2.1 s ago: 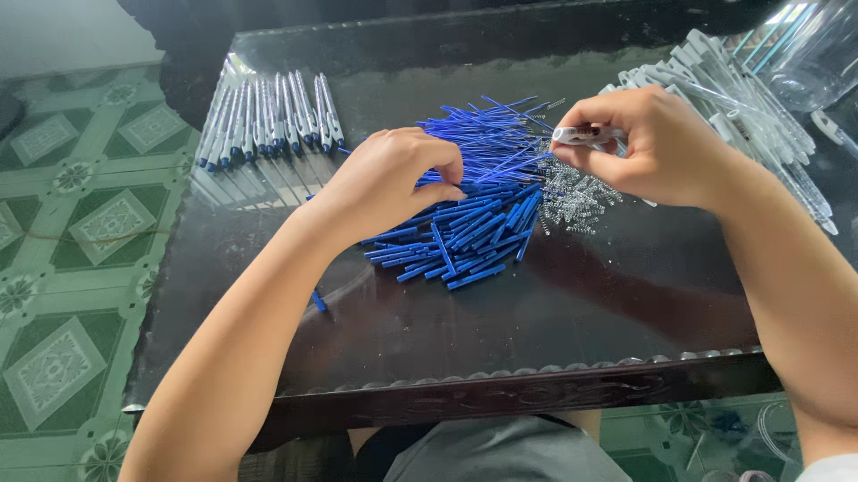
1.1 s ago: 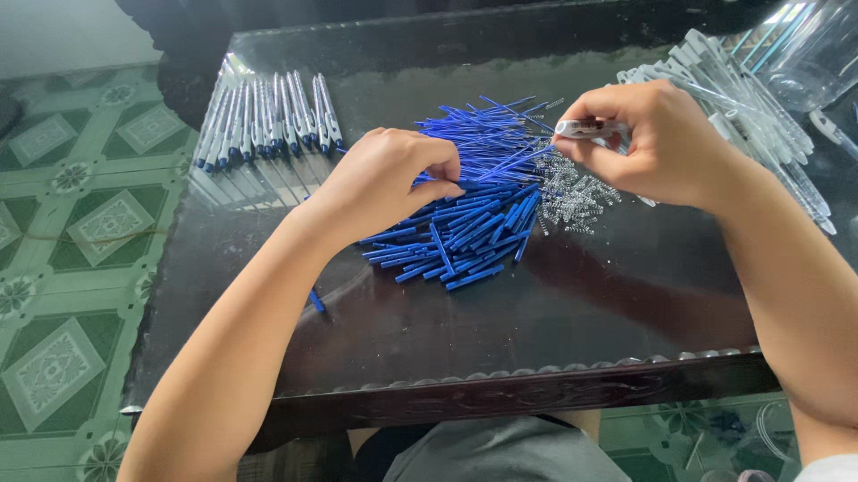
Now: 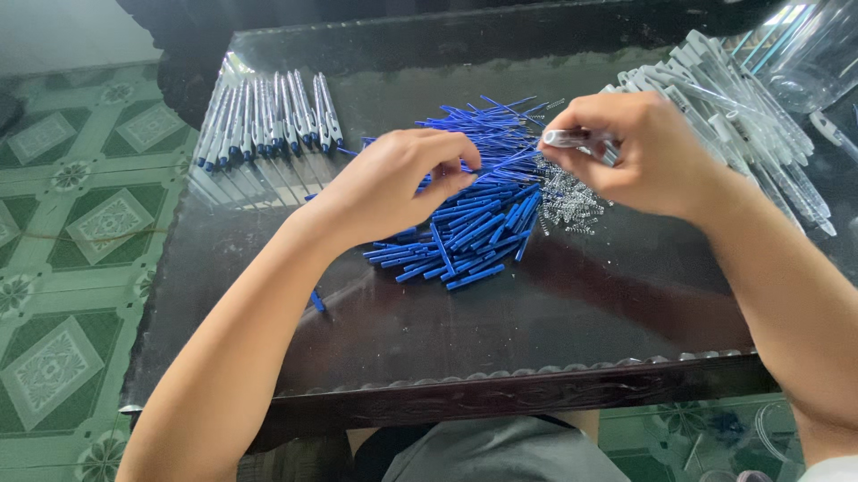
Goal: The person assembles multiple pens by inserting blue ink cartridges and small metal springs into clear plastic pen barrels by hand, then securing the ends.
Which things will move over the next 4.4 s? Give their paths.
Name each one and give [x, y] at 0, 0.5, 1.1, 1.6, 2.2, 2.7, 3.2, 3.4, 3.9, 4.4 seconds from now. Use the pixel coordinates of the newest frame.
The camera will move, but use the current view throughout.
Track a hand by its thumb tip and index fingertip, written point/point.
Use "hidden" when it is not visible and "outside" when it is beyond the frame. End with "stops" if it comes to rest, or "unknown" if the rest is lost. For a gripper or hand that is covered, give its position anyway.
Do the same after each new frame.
clear pen barrel with white clip: [583, 141] [587, 124] [594, 110] [566, 140] [528, 164] [527, 168] [526, 175] [526, 175] [528, 177] [514, 183]
blue ink cartridge: [504, 161] [501, 139] [487, 133] [481, 156] [474, 166] [471, 168] [472, 175] hidden hidden hidden
left hand: [466, 177]/[469, 175] [459, 164]/[470, 159] [448, 150]/[460, 145] [458, 165]/[468, 158] [458, 177]/[495, 134] [477, 179]/[447, 175] [489, 185]/[438, 187] [489, 183]/[446, 193] [495, 160]/[453, 219] [490, 164]/[451, 214]
right hand: [545, 153]/[553, 156] [552, 154]/[537, 122] [575, 125]/[546, 104] [549, 155]/[524, 132] [503, 179]/[512, 156] [505, 180]/[512, 161] [504, 184]/[510, 170] [505, 185]/[512, 172] [503, 180]/[514, 174] [505, 181]/[512, 182]

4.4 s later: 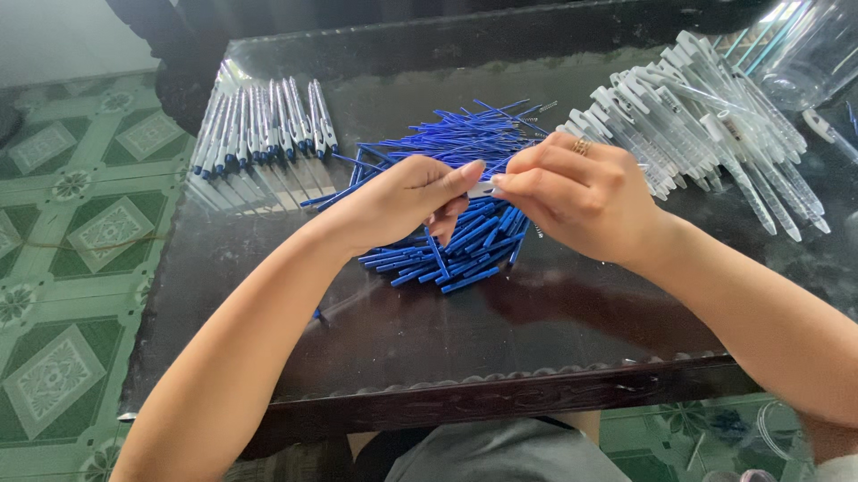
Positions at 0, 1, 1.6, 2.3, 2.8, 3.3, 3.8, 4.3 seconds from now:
clear pen barrel with white clip: [507, 186] [373, 46] hidden hidden hidden hidden hidden hidden
clear pen barrel with white clip: hidden hidden hidden hidden [603, 119] [590, 138] [533, 164] [520, 157]
left hand: [482, 167]/[444, 218] [345, 92]/[327, 124] [258, 143]/[226, 147] [257, 142]/[223, 147] [264, 129]/[222, 140] [299, 121]/[272, 129] [500, 193]/[482, 198] [467, 150]/[465, 158]
right hand: [497, 184]/[505, 185] [532, 131]/[557, 44] [588, 151]/[588, 138] [601, 159]/[603, 149] [609, 132]/[612, 131] [586, 167]/[590, 174] [517, 193]/[515, 194] [521, 154]/[508, 164]

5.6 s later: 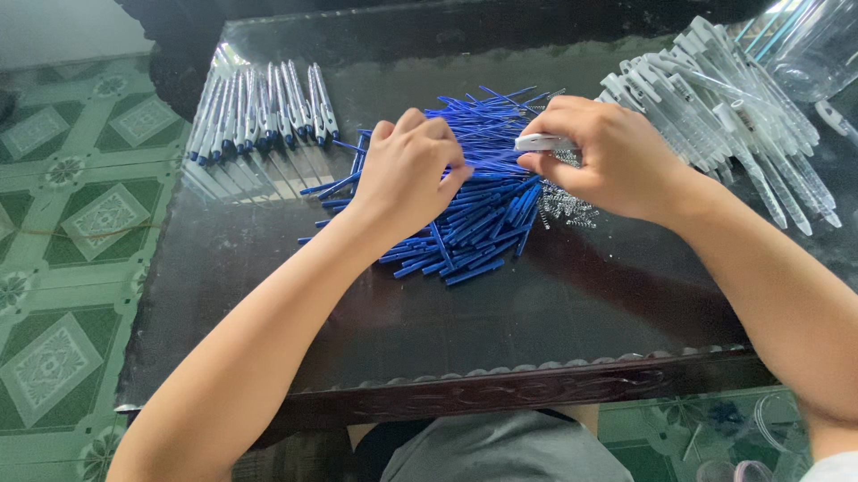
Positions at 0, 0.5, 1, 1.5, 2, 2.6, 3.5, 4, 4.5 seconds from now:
clear pen barrel with white clip: [552, 143] [544, 152] [605, 113] [595, 120] [589, 129] [636, 76] [649, 87] [649, 90] [646, 94]
blue ink cartridge: hidden [485, 161] [502, 127] [498, 132] [494, 144] [513, 124] [511, 113] stops
left hand: [472, 169]/[458, 172] [461, 165]/[450, 168] [442, 136]/[451, 134] [444, 140]/[455, 136] [451, 152]/[460, 146] [452, 143]/[461, 137] [445, 137]/[452, 133] stops
right hand: [523, 160]/[530, 152] [521, 166]/[511, 152] [585, 122]/[577, 118] [575, 134]/[565, 133] [562, 145]/[549, 135] [597, 118]/[585, 75] [617, 106]/[604, 98] stops

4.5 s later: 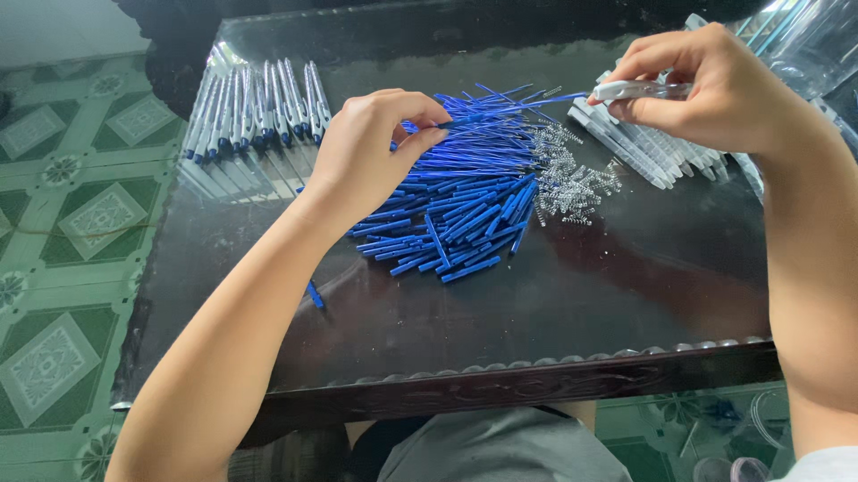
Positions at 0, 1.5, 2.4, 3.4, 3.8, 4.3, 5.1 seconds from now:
clear pen barrel with white clip: [643, 91] [597, 102] [527, 146] [533, 164] [275, 54] [286, 88] [291, 93]
blue ink cartridge: [507, 111] [481, 110] [478, 149] hidden hidden hidden hidden
left hand: [439, 133]/[446, 126] [427, 120]/[440, 115] [472, 156]/[469, 148] [486, 166]/[480, 168] [248, 79]/[237, 117] [289, 114]/[251, 106] [317, 89]/[306, 107]
right hand: [614, 111]/[597, 99] [584, 119]/[566, 100] [516, 161]/[513, 135] [513, 175]/[503, 130] [569, 106]/[576, 55] [600, 129]/[595, 106] [574, 134]/[584, 134]

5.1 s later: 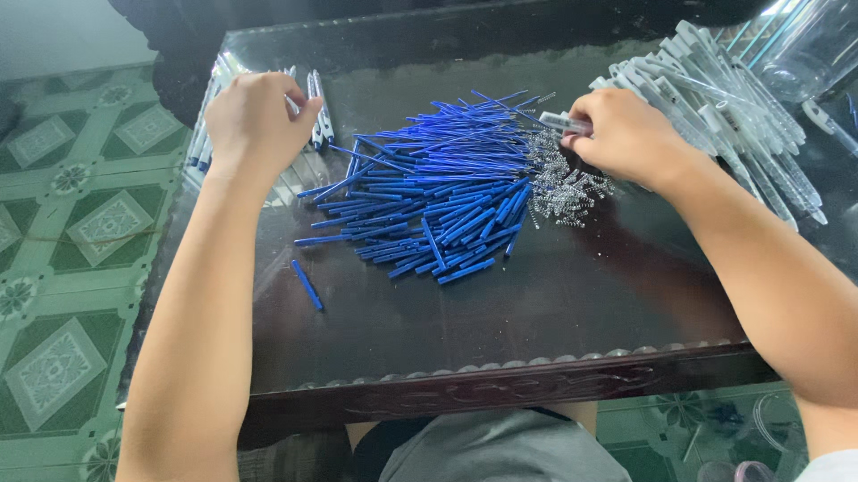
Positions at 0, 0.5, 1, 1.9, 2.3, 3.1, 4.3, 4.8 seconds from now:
clear pen barrel with white clip: [571, 125] [582, 109] [522, 156] [500, 150] [530, 116] [545, 136] [547, 140] [567, 114]
small metal spring: hidden hidden [501, 186] [487, 141] hidden hidden hidden hidden
blue ink cartridge: hidden hidden hidden hidden hidden hidden [476, 163] [487, 141]
left hand: [317, 98]/[306, 116] [334, 99]/[319, 121] [497, 185]/[469, 192] [467, 149]/[482, 146] [422, 149]/[413, 143] [441, 181]/[436, 153] [437, 172]/[431, 173] [447, 163]/[451, 166]
right hand: [568, 138]/[577, 138] [578, 122]/[579, 134] [505, 182]/[528, 191] [508, 162]/[509, 192] [522, 131]/[509, 147] [519, 147]/[524, 144] [523, 154]/[528, 150] [542, 136]/[535, 111]

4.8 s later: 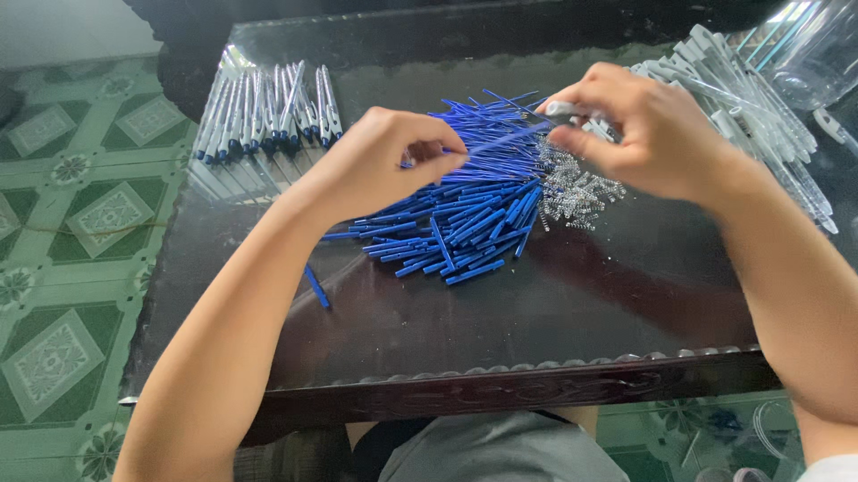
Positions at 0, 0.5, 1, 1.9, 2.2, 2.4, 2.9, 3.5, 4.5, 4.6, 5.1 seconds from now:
clear pen barrel with white clip: [581, 115] [577, 122] [527, 154] [532, 150] [530, 155] [529, 159] [527, 164] [256, 49] [295, 88] [298, 88] [321, 98]
blue ink cartridge: [499, 141] [480, 142] [465, 162] [482, 156] [482, 160] [481, 165] [479, 168] hidden hidden hidden hidden
clear pen barrel with white clip: hidden hidden hidden hidden hidden hidden hidden hidden [593, 121] [592, 119] [578, 98]
left hand: [459, 162]/[462, 165] [454, 156]/[461, 156] [499, 177]/[492, 145] [468, 167]/[482, 152] [485, 164]/[456, 166] [491, 166]/[462, 166] [495, 168]/[484, 163] [246, 81]/[227, 107] [313, 93]/[290, 95] [318, 90]/[297, 97] [343, 93]/[328, 104]
right hand: [554, 137]/[547, 112] [569, 137]/[537, 114] [512, 169]/[512, 143] [512, 160]/[518, 141] [512, 163]/[517, 145] [512, 160]/[516, 151] [511, 164]/[513, 155] [567, 111]/[576, 69] [600, 137]/[594, 111] [598, 139]/[597, 115] [568, 113]/[565, 94]

